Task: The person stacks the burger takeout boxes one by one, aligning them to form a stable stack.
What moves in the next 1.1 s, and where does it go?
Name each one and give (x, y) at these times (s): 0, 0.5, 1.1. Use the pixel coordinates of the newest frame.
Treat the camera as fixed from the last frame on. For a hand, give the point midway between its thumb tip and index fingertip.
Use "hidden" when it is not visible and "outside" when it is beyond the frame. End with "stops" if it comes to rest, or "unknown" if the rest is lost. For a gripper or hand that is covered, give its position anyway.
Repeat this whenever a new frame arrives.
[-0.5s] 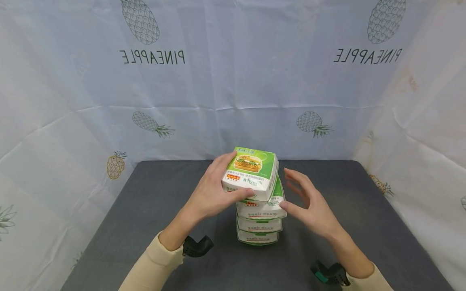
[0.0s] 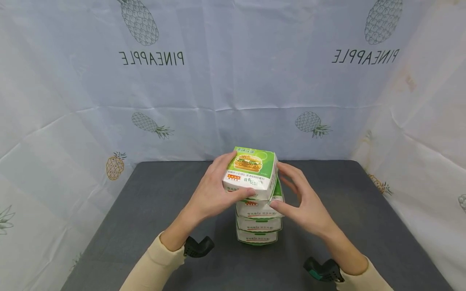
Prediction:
green and white burger box: (250, 173) (255, 172) (262, 173)
right hand: (274, 185) (278, 180) (286, 176)

